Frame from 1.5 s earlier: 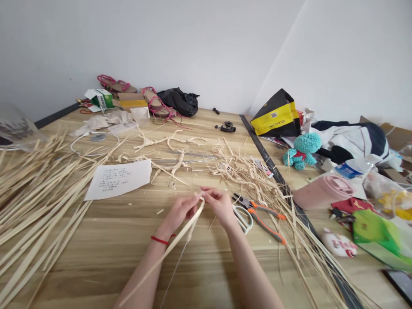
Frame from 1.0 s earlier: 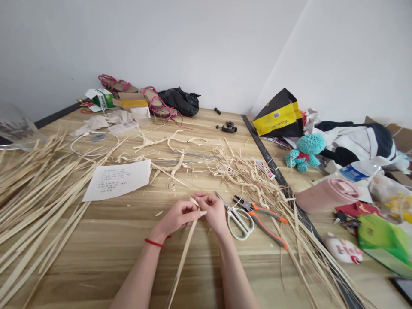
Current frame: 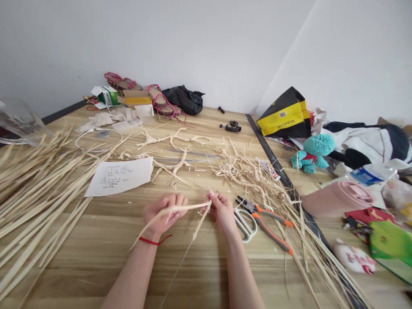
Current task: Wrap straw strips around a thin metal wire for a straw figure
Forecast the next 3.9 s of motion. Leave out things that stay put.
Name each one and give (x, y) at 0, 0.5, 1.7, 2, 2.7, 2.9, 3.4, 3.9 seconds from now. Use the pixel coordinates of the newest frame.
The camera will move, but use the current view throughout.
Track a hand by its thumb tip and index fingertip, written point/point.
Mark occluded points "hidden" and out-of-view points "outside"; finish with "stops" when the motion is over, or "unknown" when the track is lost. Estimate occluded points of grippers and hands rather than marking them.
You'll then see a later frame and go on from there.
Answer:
long flat straw strip: (166, 210) (155, 258) (163, 255) (164, 255) (182, 255) (187, 257) (173, 256) (188, 255)
left hand: (171, 195)/(168, 215) (208, 211)/(198, 224) (197, 199)/(194, 211) (199, 199)/(197, 211) (201, 199)/(195, 212) (200, 199)/(194, 213) (197, 197)/(193, 210) (198, 197)/(200, 205)
right hand: (211, 192)/(208, 198) (205, 194)/(205, 201) (200, 196)/(199, 198) (201, 194)/(200, 200) (203, 192)/(203, 200) (202, 193)/(203, 200) (202, 192)/(200, 200) (206, 191)/(204, 204)

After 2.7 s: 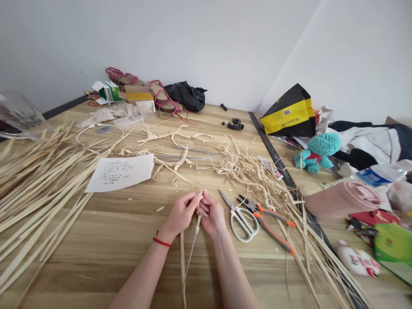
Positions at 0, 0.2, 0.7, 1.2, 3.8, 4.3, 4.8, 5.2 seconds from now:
straw-wrapped metal wire: (197, 229) (196, 229) (196, 229) (200, 230) (187, 255) (194, 223) (194, 218) (191, 217)
long flat straw strip: (182, 253) (187, 255) (173, 254) (188, 253) (167, 252) (169, 249) (175, 245) (176, 242)
white handwritten paper note: (121, 173) (121, 173) (121, 173) (121, 173) (114, 171) (261, 141) (278, 173) (278, 173)
left hand: (202, 197)/(196, 210) (201, 197)/(195, 211) (198, 195)/(193, 208) (200, 195)/(202, 203) (205, 198)/(202, 207) (205, 198)/(205, 203) (203, 194)/(204, 194) (199, 191)/(201, 190)
right hand: (204, 190)/(204, 198) (203, 191)/(204, 198) (203, 190)/(201, 198) (207, 189)/(205, 203) (135, 170)/(138, 176) (282, 160)/(282, 159) (291, 182)/(298, 179) (192, 200)/(191, 210)

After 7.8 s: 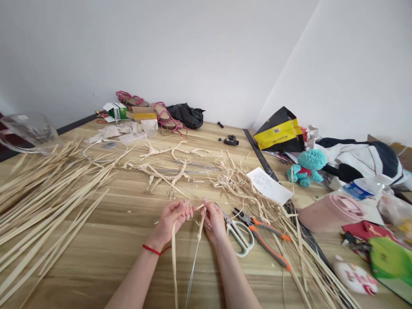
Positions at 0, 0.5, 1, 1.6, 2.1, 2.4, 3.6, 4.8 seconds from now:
straw-wrapped metal wire: (200, 236) (195, 239) (186, 243) (189, 245) (190, 245) (192, 245) (190, 245) (186, 247)
long flat straw strip: (173, 240) (169, 238) (169, 230) (194, 162) (214, 175) (215, 183) (216, 190) (212, 195)
left hand: (187, 205)/(184, 218) (179, 200)/(179, 208) (171, 193)/(173, 196) (179, 192)/(187, 192) (194, 202)/(198, 208) (197, 204)/(200, 208) (198, 207)/(196, 208) (195, 208)/(197, 211)
right hand: (205, 200)/(202, 210) (201, 203)/(198, 201) (186, 212)/(184, 206) (190, 206)/(192, 200) (195, 203)/(196, 209) (200, 201)/(199, 209) (207, 200)/(204, 202) (204, 201)/(200, 199)

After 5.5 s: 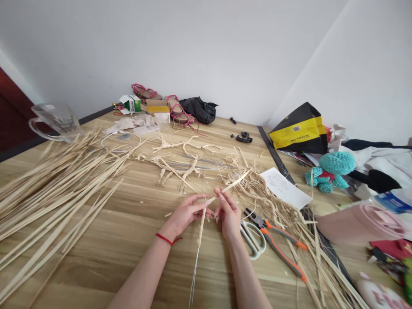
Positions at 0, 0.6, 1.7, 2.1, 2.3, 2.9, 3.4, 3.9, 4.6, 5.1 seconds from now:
straw-wrapped metal wire: (199, 242) (199, 241) (199, 239) (199, 239) (199, 239) (198, 240) (198, 240) (203, 240) (206, 236) (203, 235)
long flat straw strip: (229, 186) (220, 182) (193, 186) (180, 194) (166, 192) (158, 190) (181, 206) (187, 204) (191, 191) (187, 188)
left hand: (209, 204)/(211, 197) (208, 202)/(207, 205) (196, 195)/(191, 205) (178, 191)/(180, 194) (164, 186)/(165, 190) (152, 182)/(145, 174) (187, 194)/(183, 200) (191, 196)/(183, 203) (207, 200)/(206, 208) (198, 191)/(199, 194)
right hand: (221, 197)/(220, 188) (212, 200)/(223, 190) (203, 211)/(202, 204) (201, 211)/(198, 201) (200, 211)/(198, 202) (201, 211)/(197, 201) (200, 211)/(197, 199) (208, 202)/(201, 206) (209, 199)/(205, 205) (207, 200)/(200, 198)

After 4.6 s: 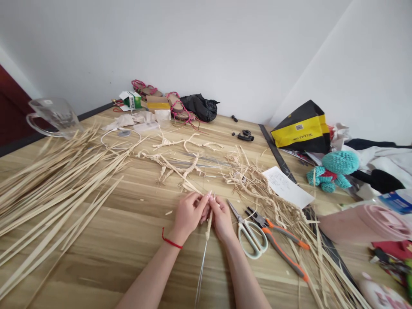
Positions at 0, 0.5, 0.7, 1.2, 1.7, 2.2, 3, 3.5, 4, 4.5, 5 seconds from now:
straw-wrapped metal wire: (207, 235) (204, 234) (204, 235) (201, 234) (200, 235) (199, 236) stops
long flat straw strip: (192, 190) (188, 186) (189, 185) (189, 187) (188, 186) stops
left hand: (209, 198)/(207, 207) (199, 189)/(200, 192) (198, 188)/(201, 189) (201, 191)/(202, 189) (199, 190)/(199, 188) (199, 190)/(199, 189) (200, 191)/(198, 188) (201, 191)/(195, 185) (199, 190)/(195, 182) (200, 191)/(198, 189) (201, 191)/(197, 195)
right hand: (211, 198)/(206, 203) (208, 199)/(201, 196) (209, 198)/(201, 199) (205, 205)/(198, 195) (202, 207)/(199, 192) (201, 208)/(198, 193) (199, 209)/(198, 192) (197, 211)/(197, 193) stops

